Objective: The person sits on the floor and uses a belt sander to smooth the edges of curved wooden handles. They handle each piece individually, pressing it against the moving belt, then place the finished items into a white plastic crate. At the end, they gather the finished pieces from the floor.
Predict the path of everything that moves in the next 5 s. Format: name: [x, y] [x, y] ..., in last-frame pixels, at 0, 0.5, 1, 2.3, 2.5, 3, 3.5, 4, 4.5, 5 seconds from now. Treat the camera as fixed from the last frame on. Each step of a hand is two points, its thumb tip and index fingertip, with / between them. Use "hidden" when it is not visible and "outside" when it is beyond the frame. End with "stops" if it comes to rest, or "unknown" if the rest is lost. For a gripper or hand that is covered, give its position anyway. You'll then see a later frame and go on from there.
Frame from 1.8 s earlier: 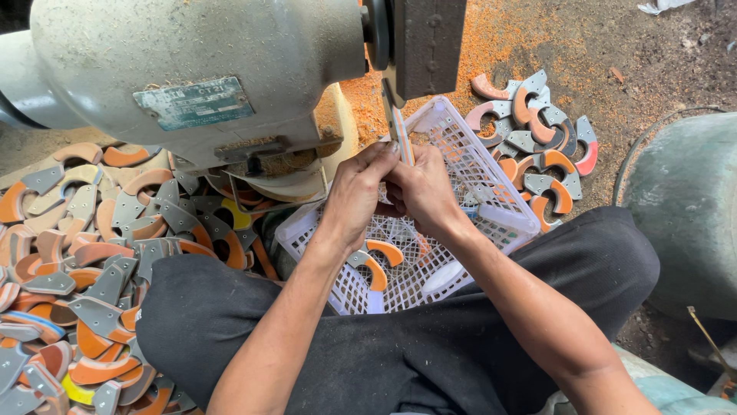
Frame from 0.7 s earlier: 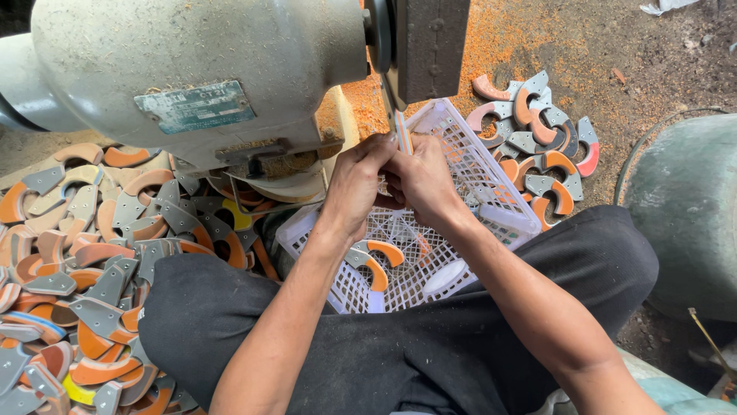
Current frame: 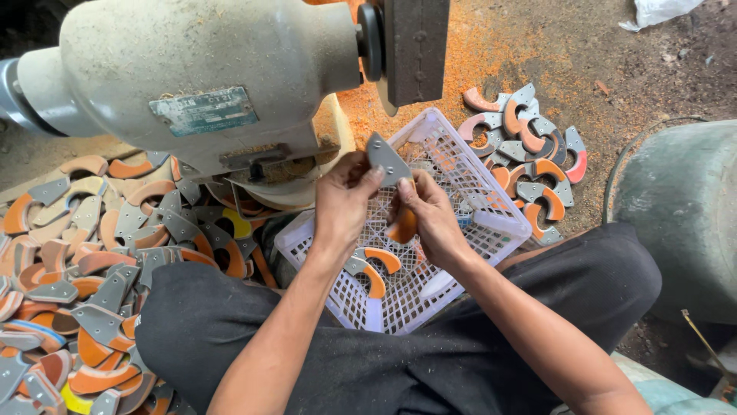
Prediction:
curved orange wooden handle with metal plate: [401, 188] [402, 187] [400, 182] [396, 171] [396, 170] [395, 166] [394, 158] [393, 151] [394, 147] [393, 143]
left hand: [382, 172]/[382, 161] [397, 190]/[403, 178] [395, 185]/[402, 178] [389, 176]/[397, 170] [389, 176]/[398, 171] [388, 170]/[397, 168] [386, 165]/[396, 163] [386, 161]/[395, 163] [388, 158]/[395, 162] [386, 151]/[393, 157]
right hand: [407, 180]/[397, 184] [414, 168]/[393, 195] [409, 163]/[392, 192] [403, 154]/[391, 188] [401, 152]/[391, 186] [400, 144]/[393, 183] [395, 141]/[385, 171] [397, 136]/[385, 166] [396, 134]/[385, 162] [394, 125]/[382, 155]

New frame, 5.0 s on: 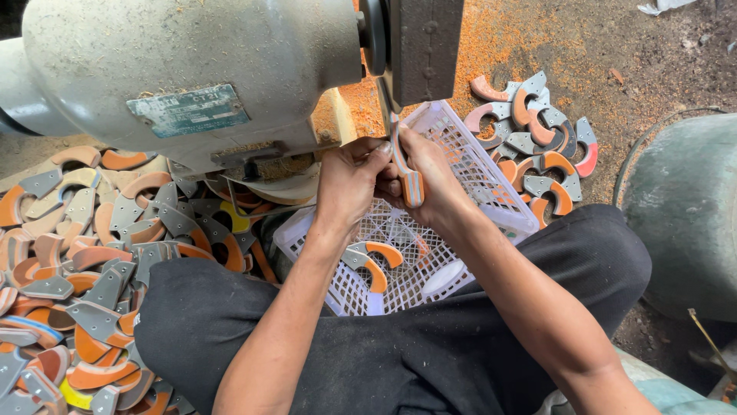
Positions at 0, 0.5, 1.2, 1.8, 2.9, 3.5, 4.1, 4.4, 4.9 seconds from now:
curved orange wooden handle with metal plate: [396, 137] [394, 133] [396, 176] [405, 191] [398, 169] [397, 158] [395, 148] [395, 145] [397, 142]
left hand: [388, 146]/[395, 152] [386, 141]/[393, 147] [390, 177]/[396, 166] [399, 193]/[405, 179] [390, 171]/[399, 160] [389, 163]/[396, 153] [387, 154]/[395, 146] [388, 151]/[396, 145] [387, 145]/[396, 150]
right hand: [397, 117]/[384, 150] [394, 119]/[376, 143] [396, 156]/[389, 188] [414, 169]/[402, 210] [406, 146]/[392, 181] [405, 135]/[389, 170] [399, 133]/[389, 166] [397, 130]/[388, 162] [400, 120]/[389, 157]

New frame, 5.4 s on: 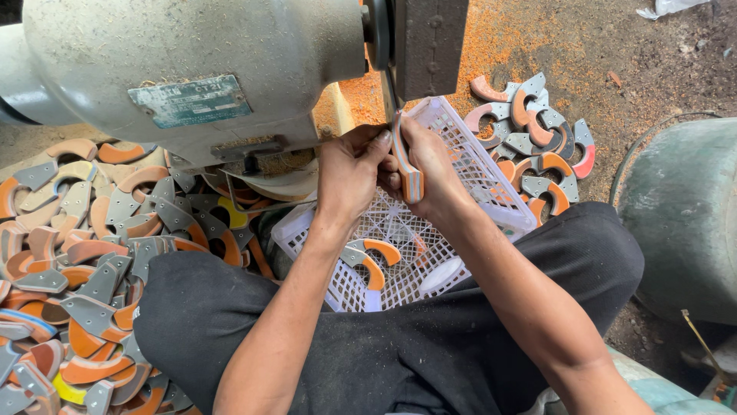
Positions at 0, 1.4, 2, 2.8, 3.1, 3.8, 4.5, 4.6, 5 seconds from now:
curved orange wooden handle with metal plate: [397, 131] [398, 124] [397, 122] [404, 167] [406, 169] [402, 150] [399, 125] stops
left hand: [387, 134]/[397, 138] [386, 126]/[396, 130] [387, 120]/[398, 123] [412, 178]/[401, 151] [419, 196]/[409, 178] [404, 173]/[405, 180] [392, 138]/[397, 158] stops
right hand: [403, 112]/[389, 141] [398, 111]/[390, 135] [399, 100]/[389, 129] [385, 200]/[386, 185] [398, 200]/[388, 208] [389, 172]/[392, 199] [382, 140]/[382, 166] [381, 139]/[383, 166] [383, 135]/[389, 167]

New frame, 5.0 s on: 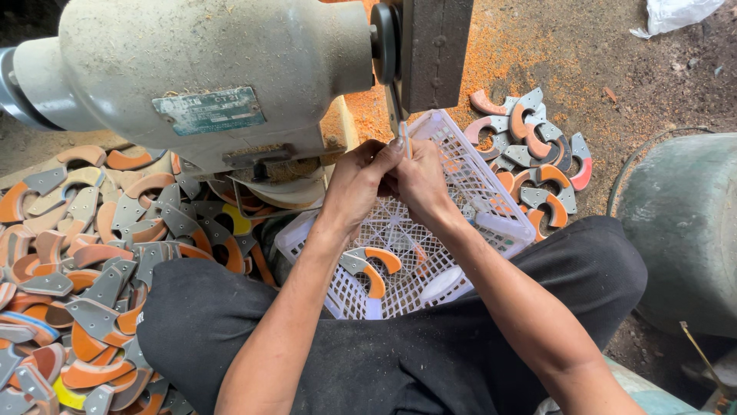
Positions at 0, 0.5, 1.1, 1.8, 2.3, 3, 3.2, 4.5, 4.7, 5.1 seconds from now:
curved orange wooden handle with metal plate: [402, 134] [394, 150] [63, 294] [88, 369] stops
curved orange wooden handle with metal plate: [375, 252] [375, 252] [370, 255] [395, 227] [401, 187] [414, 173] [414, 173] [412, 168] [412, 166] [409, 161]
left hand: [395, 142]/[399, 163] [393, 166]/[396, 182] [148, 258]/[138, 227] [219, 262]/[211, 253] [408, 212]/[399, 185] [407, 190]/[424, 196] [406, 189]/[423, 195] [403, 181]/[421, 188] [404, 180]/[420, 187] [400, 175]/[416, 184]
right hand: [386, 145]/[391, 175] [380, 169]/[382, 192] [380, 262]/[376, 241] [394, 251]/[393, 238] [389, 228]/[389, 235] [395, 200]/[397, 221] [396, 200]/[395, 218] [393, 193]/[401, 216] [393, 192]/[402, 216] [391, 186]/[401, 213]

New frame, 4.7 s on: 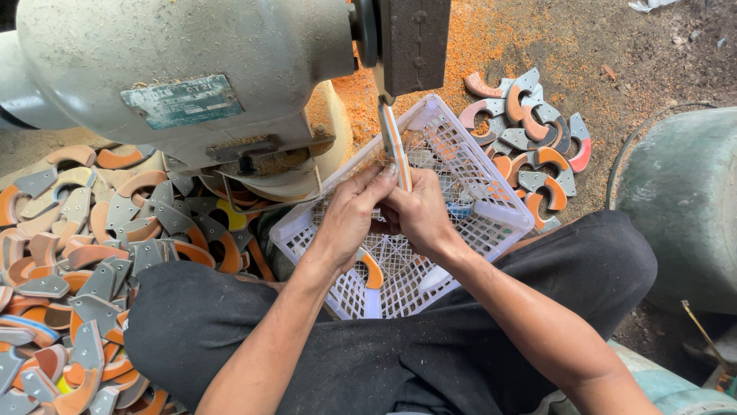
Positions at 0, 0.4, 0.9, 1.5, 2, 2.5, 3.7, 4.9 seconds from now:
curved orange wooden handle with metal plate: [400, 154] [396, 149] [397, 146] [396, 141] [395, 136] [394, 132] [399, 183] [393, 172]
left hand: [389, 169]/[408, 176] [386, 164]/[404, 173] [383, 159]/[404, 166] [380, 149]/[402, 161] [379, 141]/[398, 157] [377, 133]/[396, 155] [391, 187]/[397, 174] [385, 175]/[395, 168]
right hand: [381, 181]/[391, 206] [379, 176]/[389, 203] [377, 170]/[387, 196] [375, 161]/[378, 184] [374, 152]/[376, 177] [373, 148]/[371, 169] [407, 161]/[385, 190] [402, 149]/[390, 194]

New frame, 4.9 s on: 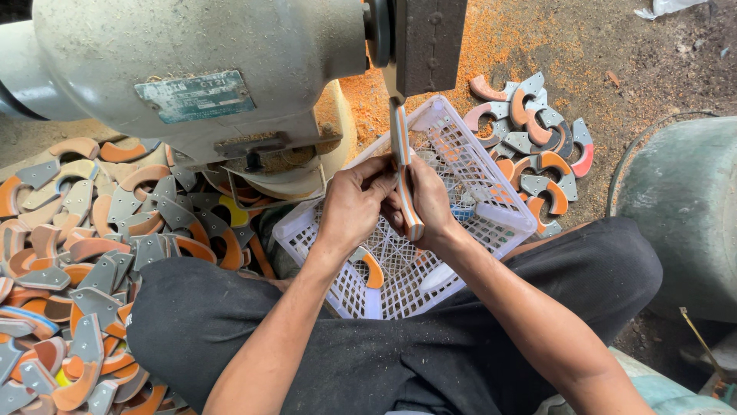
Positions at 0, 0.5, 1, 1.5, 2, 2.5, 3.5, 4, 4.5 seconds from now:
curved orange wooden handle with metal plate: [403, 171] [404, 167] [404, 161] [404, 156] [403, 151] [404, 144] [401, 134] [400, 131] [402, 123]
left hand: [395, 173]/[405, 167] [397, 169]/[405, 164] [397, 167]/[405, 165] [396, 164]/[405, 165] [396, 159]/[405, 159] [395, 155]/[403, 157] [393, 142]/[398, 148] stops
right hand: [413, 147]/[399, 193] [413, 145]/[402, 190] [411, 145]/[398, 181] [410, 143]/[400, 179] [406, 139]/[396, 169] [408, 131]/[397, 163] [402, 117]/[392, 147] [400, 115]/[390, 141] [407, 115]/[397, 140]

